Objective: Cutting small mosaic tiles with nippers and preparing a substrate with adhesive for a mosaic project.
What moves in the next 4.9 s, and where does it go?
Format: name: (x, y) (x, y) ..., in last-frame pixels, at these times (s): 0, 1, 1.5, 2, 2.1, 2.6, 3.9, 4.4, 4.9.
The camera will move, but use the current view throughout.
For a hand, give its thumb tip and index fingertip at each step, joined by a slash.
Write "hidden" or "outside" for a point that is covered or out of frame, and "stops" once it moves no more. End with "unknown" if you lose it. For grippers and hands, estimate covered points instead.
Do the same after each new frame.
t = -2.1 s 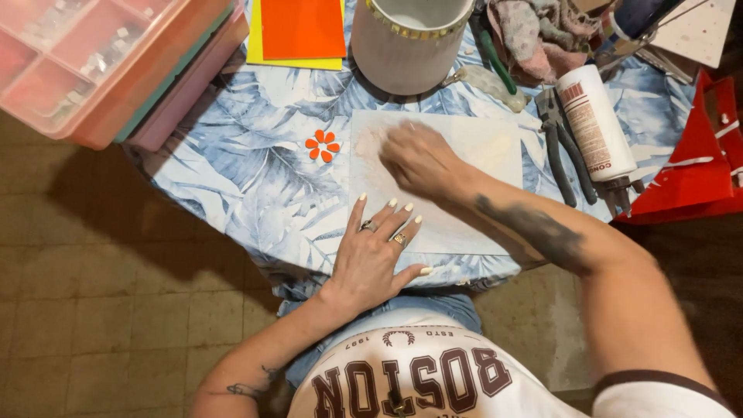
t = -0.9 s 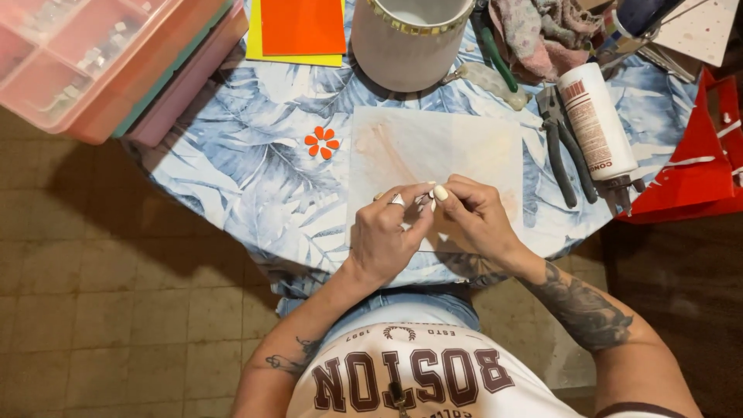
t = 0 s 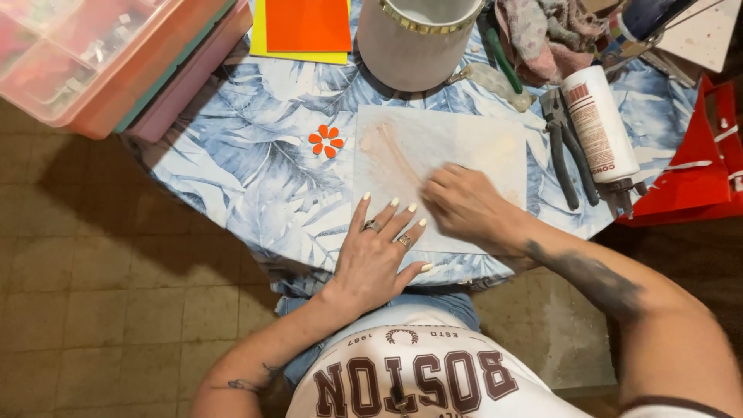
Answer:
small mosaic tile piece: hidden (437, 199) (435, 202) hidden hidden hidden (449, 200) (442, 206) (451, 209)
left hand: (428, 264)/(421, 226) (433, 213)/(433, 191) (429, 213)/(433, 196) (430, 261)/(423, 230) (430, 264)/(423, 230) (427, 271)/(420, 230) (440, 218)/(438, 194) (437, 218)/(438, 203) (440, 227)/(439, 211)
right hand: (421, 197)/(431, 198) (440, 201)/(445, 223) (440, 198)/(451, 230) (477, 219)/(483, 221) (451, 211)/(458, 214) (447, 208)/(454, 208) (453, 197)/(453, 222) (449, 202)/(456, 232) (457, 209)/(458, 224)

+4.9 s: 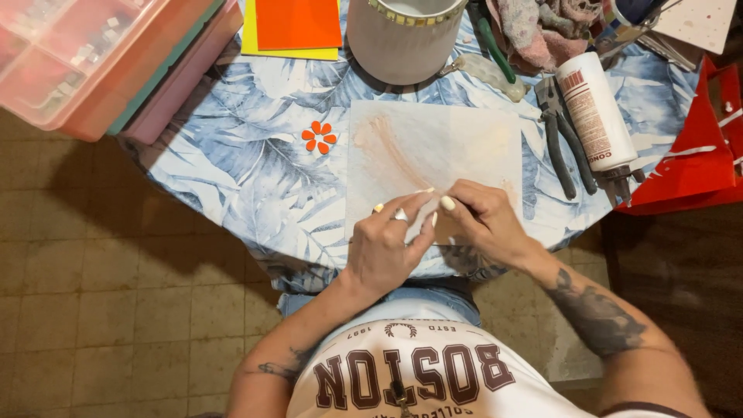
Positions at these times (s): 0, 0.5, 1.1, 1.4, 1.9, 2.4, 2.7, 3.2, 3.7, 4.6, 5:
left hand: (428, 218)/(427, 202) (420, 255)/(412, 217) (418, 259)/(411, 218) (418, 260)/(411, 218) (434, 226)/(427, 189) (430, 212)/(433, 194) (429, 214)/(435, 197) (432, 216)/(435, 200) (432, 219)/(437, 201) (415, 256)/(413, 221) (414, 256)/(413, 220)
right hand: (446, 199)/(449, 215) (391, 157)/(404, 162) (415, 190)/(425, 192) (390, 153)/(404, 156) (459, 199)/(462, 212) (438, 199)/(448, 231) (441, 201)/(451, 230) (439, 201)/(451, 233) (439, 204)/(447, 233) (395, 154)/(408, 158) (434, 208)/(442, 210)

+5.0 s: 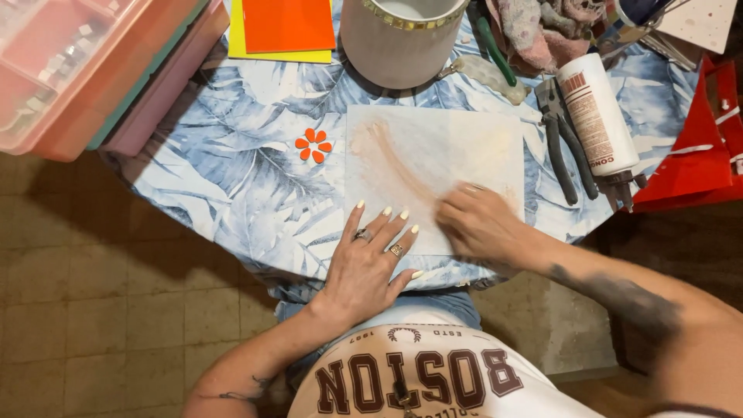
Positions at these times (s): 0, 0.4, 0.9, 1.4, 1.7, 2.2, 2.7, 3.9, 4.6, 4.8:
left hand: (417, 270)/(416, 233) (417, 273)/(415, 234) (417, 274)/(417, 235) (431, 235)/(421, 200) (429, 220)/(429, 200) (430, 225)/(432, 207) (428, 259)/(418, 223) (423, 283)/(412, 225) (425, 286)/(407, 226) (426, 289)/(409, 226)
right hand: (436, 219)/(444, 220) (418, 205)/(428, 202) (466, 202)/(476, 219) (446, 201)/(453, 223) (436, 206)/(444, 235) (439, 209)/(448, 241) (461, 218)/(469, 221) (380, 147)/(389, 149) (379, 146)/(389, 150) (411, 190)/(420, 191)

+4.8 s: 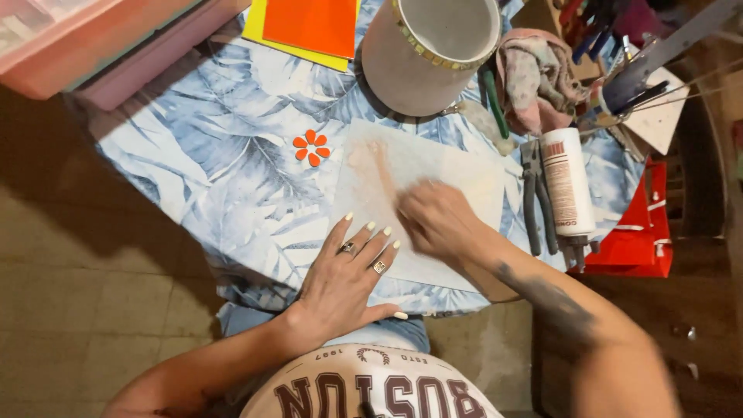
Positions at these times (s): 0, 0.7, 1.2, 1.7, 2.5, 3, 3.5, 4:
left hand: (400, 314)/(395, 247) (406, 318)/(401, 250) (414, 321)/(410, 252) (412, 317)/(412, 247) (431, 282)/(428, 235) (437, 240)/(443, 221) (432, 241)/(439, 227) (412, 278)/(411, 238)
right hand: (402, 213)/(409, 216) (398, 213)/(410, 217) (470, 217)/(471, 228) (447, 232)/(457, 241) (461, 233)/(463, 243) (448, 226)/(443, 258) (447, 224)/(441, 256) (449, 244)/(456, 247)

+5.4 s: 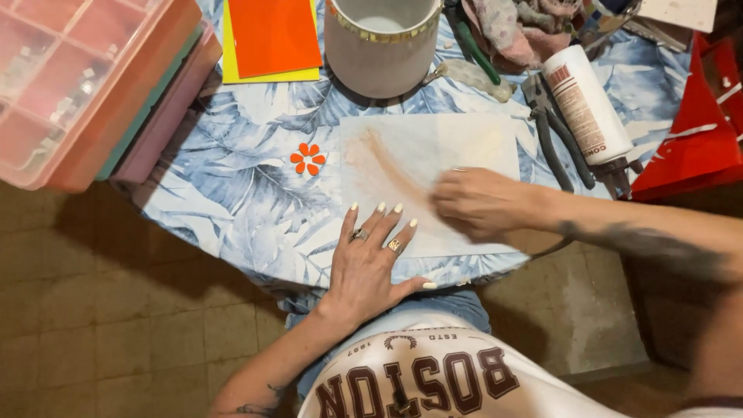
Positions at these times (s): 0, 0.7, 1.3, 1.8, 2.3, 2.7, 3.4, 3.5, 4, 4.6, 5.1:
small mosaic tile piece: hidden hidden hidden (482, 225) (487, 221) (457, 215) (432, 207) (424, 214) stops
left hand: (431, 283)/(412, 228) (431, 284)/(413, 229) (431, 284)/(410, 229) (426, 280)/(411, 230) (448, 260)/(440, 222) (460, 248)/(456, 199) (421, 231)/(422, 189) (425, 234)/(427, 197) (427, 225)/(425, 209) (417, 218)/(417, 202) (419, 225)/(421, 209)
right hand: (449, 213)/(451, 214) (465, 195)/(472, 210) (370, 149)/(380, 150) (528, 186)/(533, 194) (489, 222)/(493, 215) (466, 206)/(476, 198) (430, 211)/(446, 209) (428, 212)/(445, 212) (421, 221)/(434, 209) (418, 226)/(424, 209) (436, 213)/(438, 205)

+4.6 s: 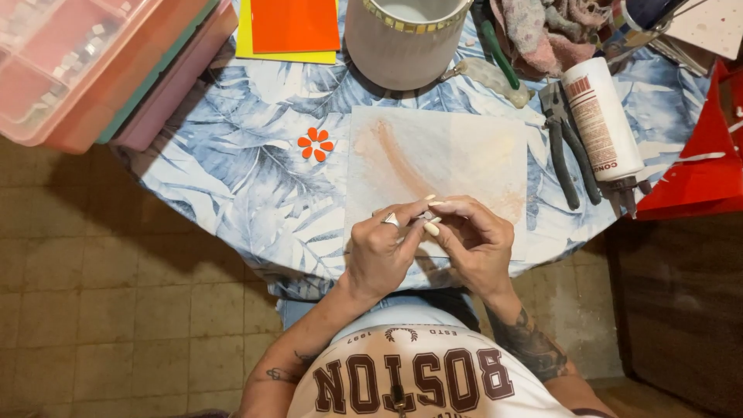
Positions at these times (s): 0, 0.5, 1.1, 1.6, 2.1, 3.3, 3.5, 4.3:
small mosaic tile piece: (428, 216) (432, 215) (427, 215) (427, 219) hidden (455, 202) (450, 204) (446, 207)
left hand: (424, 215)/(426, 199) (426, 222)/(429, 206) (424, 224)/(428, 212) (423, 234)/(423, 216) (417, 272)/(410, 228) (436, 225)/(439, 197) (440, 220)/(446, 196) (441, 221)/(434, 201)
right hand: (424, 223)/(432, 207) (443, 212)/(446, 204) (425, 212)/(413, 232) (428, 217)/(418, 236) (453, 220)/(458, 224) (462, 199)/(464, 223) (452, 198)/(457, 226) (447, 204)/(453, 228)

